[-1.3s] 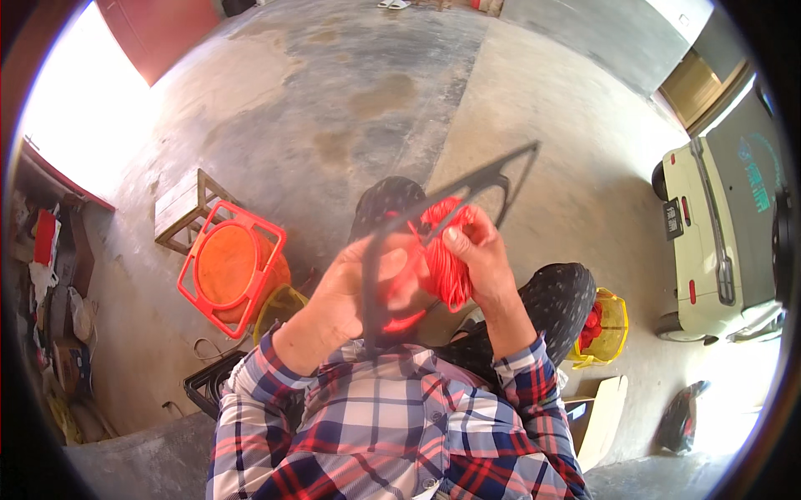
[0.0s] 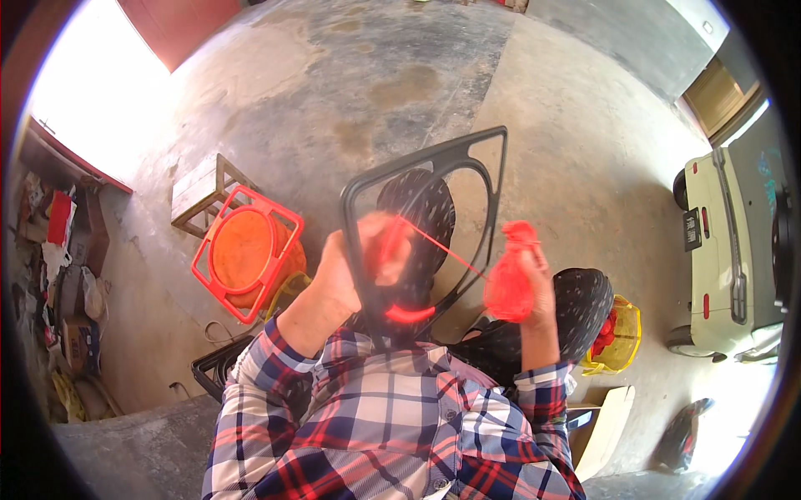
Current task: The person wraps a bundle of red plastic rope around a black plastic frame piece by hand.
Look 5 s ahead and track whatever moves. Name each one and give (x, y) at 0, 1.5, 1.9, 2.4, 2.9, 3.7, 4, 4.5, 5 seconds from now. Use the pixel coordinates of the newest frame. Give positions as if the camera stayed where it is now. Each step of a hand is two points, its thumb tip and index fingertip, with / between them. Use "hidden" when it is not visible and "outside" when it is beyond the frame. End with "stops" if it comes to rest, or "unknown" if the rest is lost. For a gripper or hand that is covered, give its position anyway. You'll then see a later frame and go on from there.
black plastic frame: (423, 231) (427, 224) (461, 234) (448, 222) (442, 227) (510, 294) (455, 229) (449, 228) (444, 228)
bundle of red plastic rope: (513, 275) (480, 286) (462, 241) (405, 232) (569, 247) (464, 286) (419, 227) (535, 234) (458, 262)
left hand: (374, 216)/(403, 229) (370, 212)/(402, 211) (424, 251)/(444, 228) (399, 239)/(421, 230) (400, 231)/(418, 212) (450, 247)/(472, 257) (421, 257)/(434, 245) (405, 220)/(426, 223) (410, 214)/(430, 240)
right hand: (528, 250)/(508, 247) (498, 259)/(495, 248) (472, 220)/(469, 201) (470, 274)/(467, 222) (606, 238)/(585, 213) (490, 285)/(472, 274) (469, 285)/(469, 234) (590, 238)/(570, 206) (457, 260)/(477, 240)

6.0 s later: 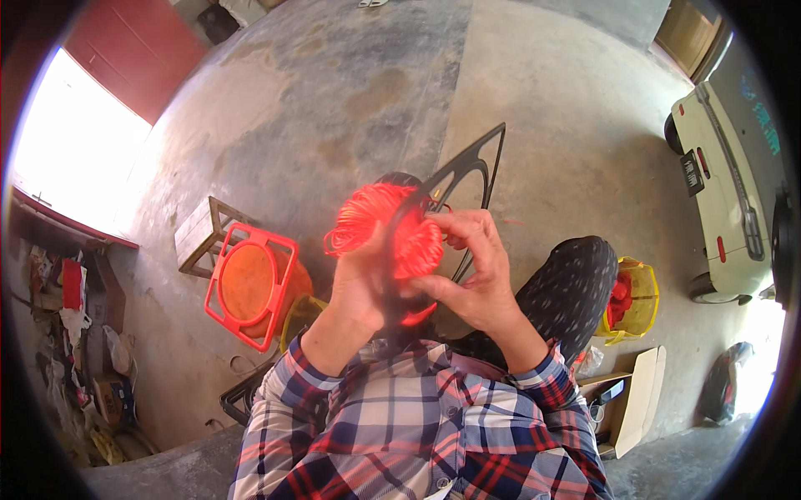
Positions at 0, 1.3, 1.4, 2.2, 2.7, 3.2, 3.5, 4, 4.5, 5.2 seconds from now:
black plastic frame: (436, 227) (444, 233) (458, 241) (423, 225) (393, 229) (427, 227) (492, 268) (434, 229) (410, 228) (481, 278)
bundle of red plastic rope: (388, 231) (444, 222) (442, 219) (405, 218) (591, 178) (449, 268) (434, 259) (405, 233) (544, 264) (427, 241)
left hand: (371, 224)/(408, 211) (410, 243)/(432, 223) (410, 247)/(444, 240) (396, 251)/(400, 235) (356, 240)/(362, 223) (399, 238)/(415, 218) (420, 244)/(471, 255) (412, 247)/(416, 240) (371, 242)/(383, 214) (394, 238)/(457, 253)
right hand: (418, 282)/(434, 221) (447, 192)/(434, 177) (442, 186)/(430, 186) (423, 275)/(437, 221) (635, 193)/(623, 167) (443, 249)/(450, 234) (456, 226)/(425, 227) (450, 266)/(448, 215) (569, 228)/(549, 219) (447, 233)/(440, 212)

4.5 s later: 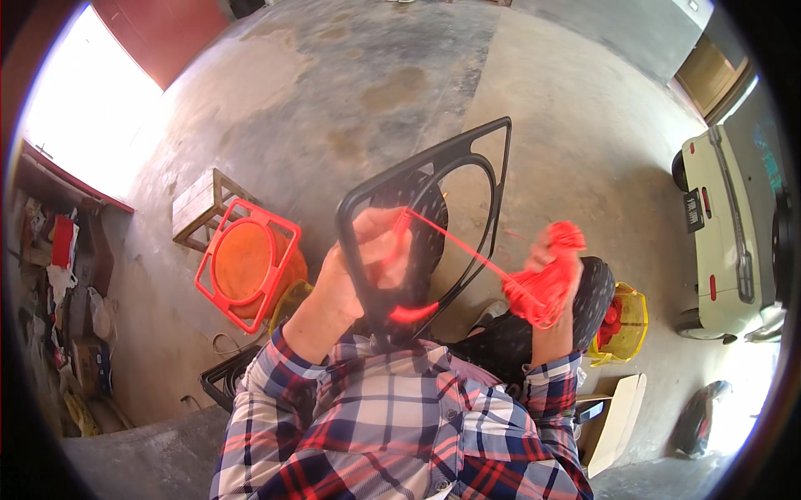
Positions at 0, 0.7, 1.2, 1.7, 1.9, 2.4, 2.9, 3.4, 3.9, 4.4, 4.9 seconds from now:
black plastic frame: (425, 227) (497, 285) (440, 229) (411, 226) (420, 227) (493, 279) (445, 229) (422, 224) (502, 287) (445, 227) (432, 227)
bundle of red plastic rope: (547, 278) (448, 243) (412, 225) (562, 266) (462, 276) (447, 278) (469, 225) (447, 258) (452, 283) (464, 223) (454, 276)
left hand: (386, 237)/(399, 210) (417, 236)/(475, 258) (419, 245)/(422, 219) (373, 224)/(383, 209) (383, 227)/(409, 229) (450, 277)/(456, 276) (401, 247)/(424, 215) (383, 232)/(414, 232) (419, 264)/(440, 257) (423, 261)/(429, 215) (401, 230)/(423, 227)
right hand: (574, 246)/(557, 235) (468, 237)/(464, 215) (444, 295)/(452, 243) (576, 246)/(553, 223) (466, 249)/(463, 236) (465, 262)/(440, 233) (525, 235)/(518, 185) (445, 252)/(461, 233) (467, 282)/(442, 266) (511, 246)/(513, 205) (451, 254)/(459, 238)

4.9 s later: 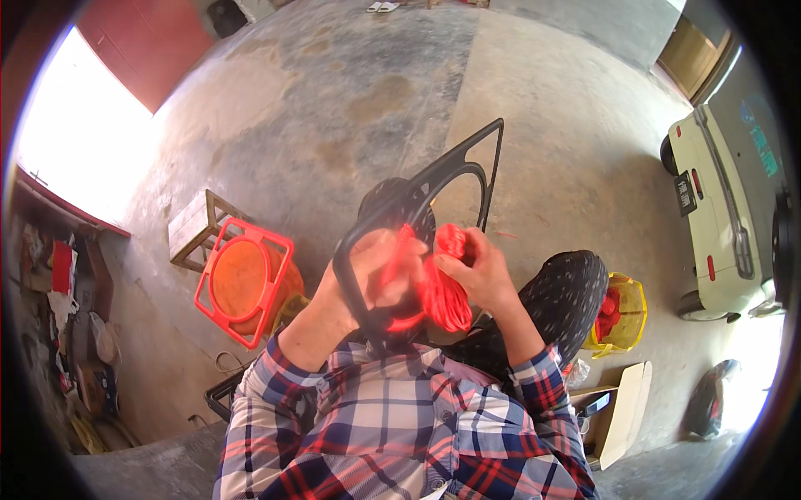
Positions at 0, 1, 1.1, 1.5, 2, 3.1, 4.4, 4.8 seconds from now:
black plastic frame: (418, 232) (461, 248) (423, 233) (425, 233) (389, 232) (466, 266) (378, 229) (386, 232)
bundle of red plastic rope: (446, 280) (424, 253) (394, 233) (506, 223) (466, 249) (409, 268) (471, 288) (466, 306)
left hand: (387, 238)/(410, 234) (388, 274)/(411, 270) (387, 256)/(402, 249) (403, 243)/(420, 226) (359, 205)/(380, 236) (370, 230)/(438, 259) (337, 228)/(365, 225) (359, 236)/(373, 209)
right hand: (442, 259)/(449, 242) (470, 221)/(461, 193) (471, 267)/(454, 225) (570, 206)/(549, 172) (482, 234)/(489, 218) (422, 223)/(407, 229) (466, 286)/(482, 271) (458, 301)/(469, 285)

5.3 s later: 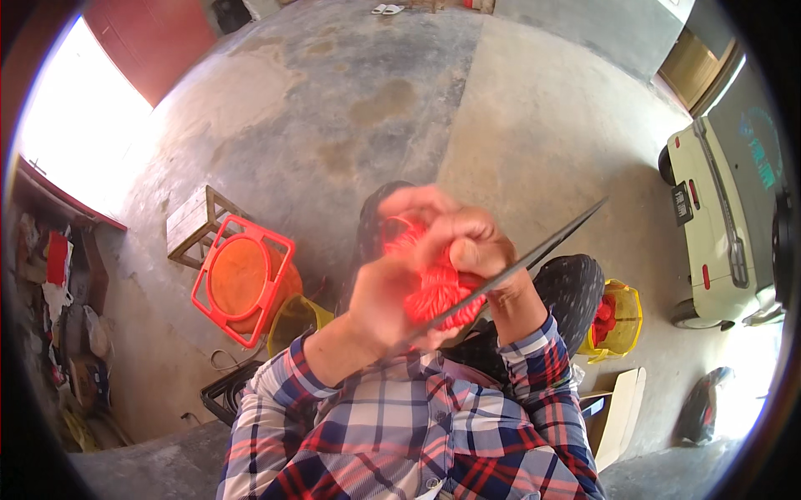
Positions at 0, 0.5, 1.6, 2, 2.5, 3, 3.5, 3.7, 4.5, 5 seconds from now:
black plastic frame: (486, 287) (429, 236) (397, 232) (424, 236) (494, 296) (434, 239) (396, 232) (381, 230) (435, 239) (430, 237)
bundle of red plastic rope: (432, 278) (419, 236) (583, 244) (445, 266) (448, 288) (415, 246) (512, 275) (457, 290) (400, 237) (541, 236)
left hand: (419, 257)/(457, 263) (395, 255)/(402, 228) (362, 207)/(396, 246) (399, 244)/(425, 236) (416, 266)/(458, 282) (407, 268)/(417, 232) (359, 232)/(377, 213) (347, 231)/(385, 232) (391, 258)/(416, 247) (401, 260)/(423, 220)
right hand: (454, 253)/(418, 253) (457, 278)/(468, 228) (599, 218)/(578, 213) (439, 245)/(442, 241) (469, 280)/(431, 264) (462, 278)/(459, 228) (534, 242)/(517, 235) (447, 288)/(465, 269) (463, 248)/(465, 216) (586, 223)/(561, 188)

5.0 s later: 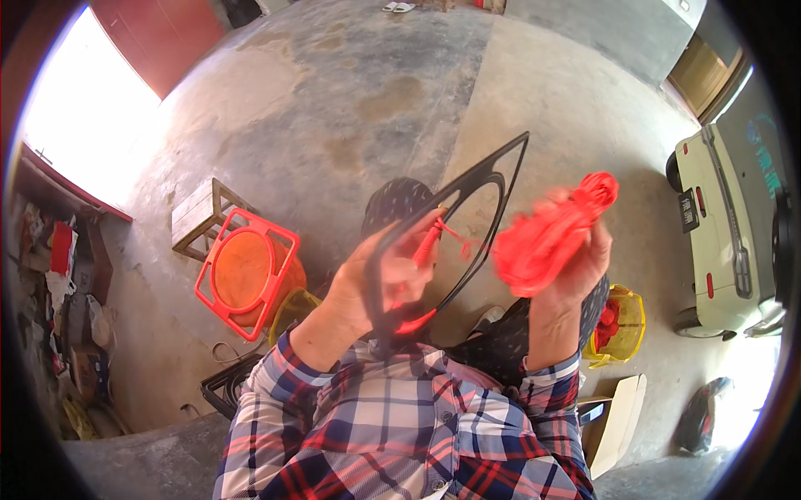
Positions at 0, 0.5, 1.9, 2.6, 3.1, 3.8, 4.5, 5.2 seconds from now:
black plastic frame: (438, 235) (414, 233) (418, 233) (503, 295) (442, 230) (435, 234) (429, 229) (436, 234)
bundle of red plastic rope: (551, 237) (443, 292) (517, 254) (436, 284) (414, 230) (471, 249) (440, 280) (401, 236)
left hand: (408, 257)/(431, 217) (382, 229)/(412, 232) (396, 248)/(408, 209) (434, 280)/(475, 282) (412, 257)/(424, 228) (409, 251)/(421, 211) (402, 240)/(431, 232) (408, 239)/(419, 225)
right hand: (596, 226)/(572, 190) (437, 268)/(436, 257) (553, 225)/(539, 207) (442, 265)/(426, 254) (467, 266)/(458, 224) (487, 253)/(481, 220) (435, 267)/(442, 253) (459, 245)/(462, 203)

